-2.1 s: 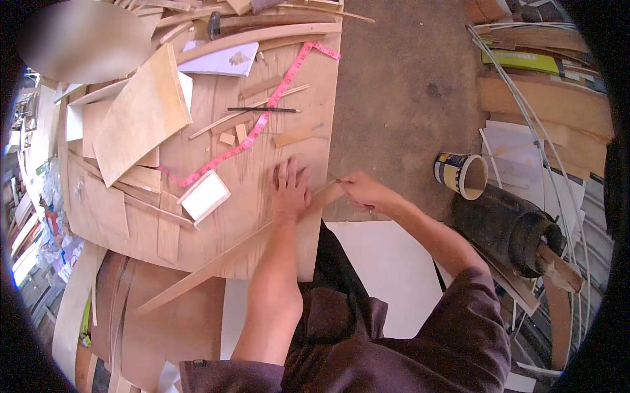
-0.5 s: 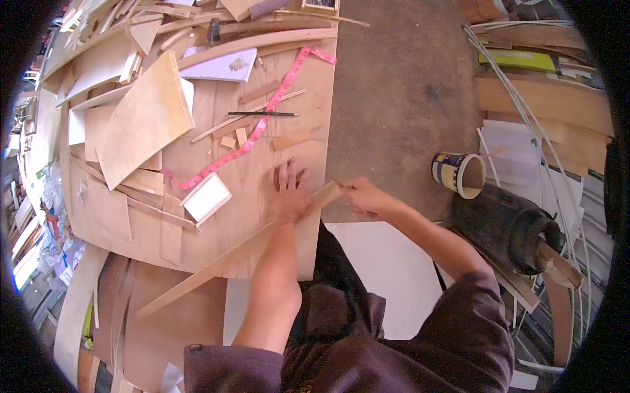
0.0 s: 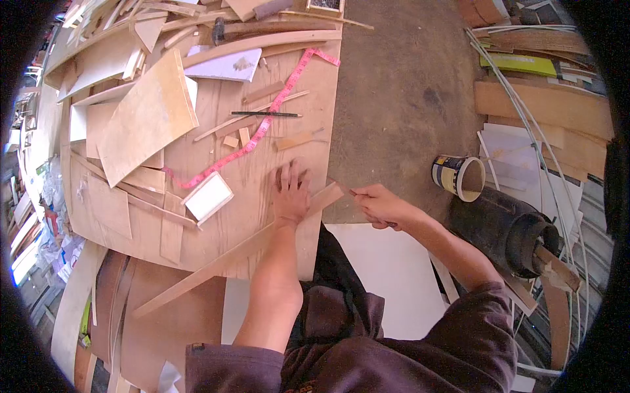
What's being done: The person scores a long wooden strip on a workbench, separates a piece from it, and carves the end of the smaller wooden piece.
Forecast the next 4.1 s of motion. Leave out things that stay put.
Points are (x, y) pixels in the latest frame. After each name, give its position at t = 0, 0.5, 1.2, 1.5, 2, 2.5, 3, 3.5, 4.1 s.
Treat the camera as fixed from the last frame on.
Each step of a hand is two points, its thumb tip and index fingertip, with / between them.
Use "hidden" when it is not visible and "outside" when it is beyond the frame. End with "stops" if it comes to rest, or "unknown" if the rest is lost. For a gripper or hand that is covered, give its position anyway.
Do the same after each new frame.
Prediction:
thin reddish cutting blade: (350, 193) (348, 189) (353, 195) (338, 182) (344, 188) (356, 196) (348, 188) (342, 185) (339, 184)
right hand: (355, 198)/(346, 202) (351, 192)/(347, 202) (358, 200)/(355, 210) (337, 186)/(333, 191) (348, 194)/(339, 195) (360, 202)/(349, 199) (346, 190)/(345, 197) (342, 189)/(343, 198) (338, 188)/(336, 193)

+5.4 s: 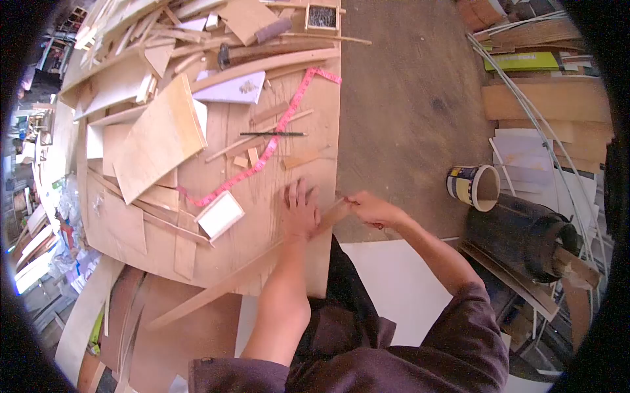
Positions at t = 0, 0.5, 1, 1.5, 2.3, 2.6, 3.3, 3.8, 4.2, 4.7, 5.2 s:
thin reddish cutting blade: (348, 199) (350, 199) (345, 198) (347, 199) (347, 201) (359, 206) (341, 196) (350, 200) (344, 197) stops
right hand: (350, 205)/(349, 212) (349, 203)/(345, 207) (339, 203)/(338, 208) (345, 201)/(344, 209) (348, 203)/(344, 206) (363, 211)/(357, 216) (345, 206)/(342, 208) (359, 213)/(357, 215) (347, 205)/(337, 203) (346, 202)/(338, 203) (342, 200)/(337, 205)

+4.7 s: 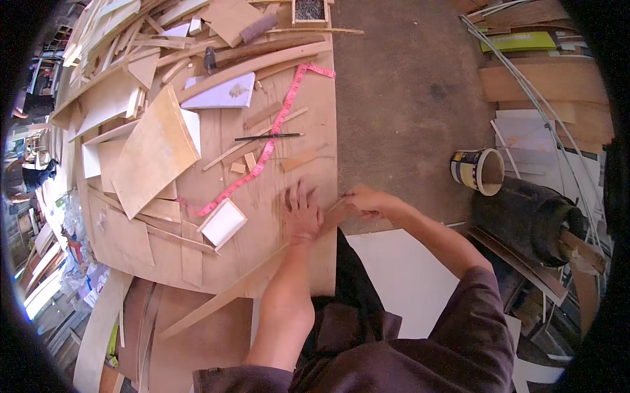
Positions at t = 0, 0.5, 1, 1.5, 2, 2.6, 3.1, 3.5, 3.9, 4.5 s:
long wooden strip: (257, 274) (257, 274) (260, 274) (261, 273) (259, 274) (260, 274) (261, 276) (261, 276) (255, 285) (240, 290)
thin reddish cutting blade: (345, 196) (347, 195) (349, 198) (350, 198) (349, 198) (359, 208) (362, 209) (352, 198) (397, 216) (350, 216)
left hand: (319, 208)/(315, 188) (318, 207)/(314, 187) (320, 207)/(317, 187) (318, 209)/(316, 191) (318, 210)/(317, 191) (319, 208)/(317, 190) (319, 209)/(316, 192) (318, 209)/(316, 191) (319, 208)/(315, 190) (304, 255)/(294, 241)
right hand: (349, 201)/(340, 202) (344, 199)/(340, 204) (350, 202)/(344, 203) (350, 205)/(344, 208) (352, 206)/(347, 210) (370, 218)/(360, 221) (369, 215)/(361, 219) (355, 207)/(348, 206) (395, 224)/(394, 212) (339, 222)/(340, 213)

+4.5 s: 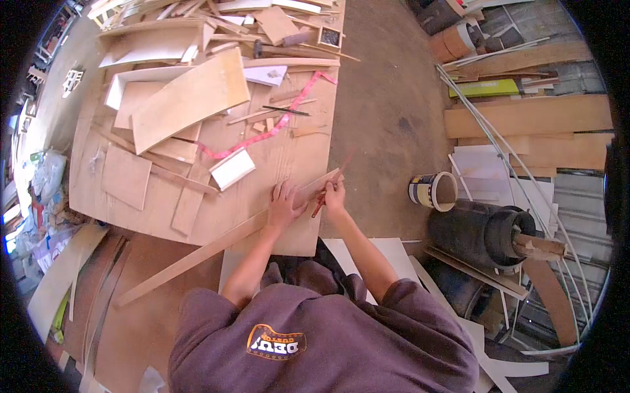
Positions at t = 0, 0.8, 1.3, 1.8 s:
long wooden strip: (232, 236) (266, 213) (287, 195) (269, 182)
thin reddish cutting blade: (336, 179) (369, 137) (358, 116) (338, 73)
left hand: (301, 200)/(295, 185) (322, 169)/(313, 156) (323, 157)/(315, 144) (310, 109)/(299, 98)
right hand: (327, 182)/(328, 177) (370, 160)/(365, 158) (374, 139)/(368, 134) (356, 87)/(350, 83)

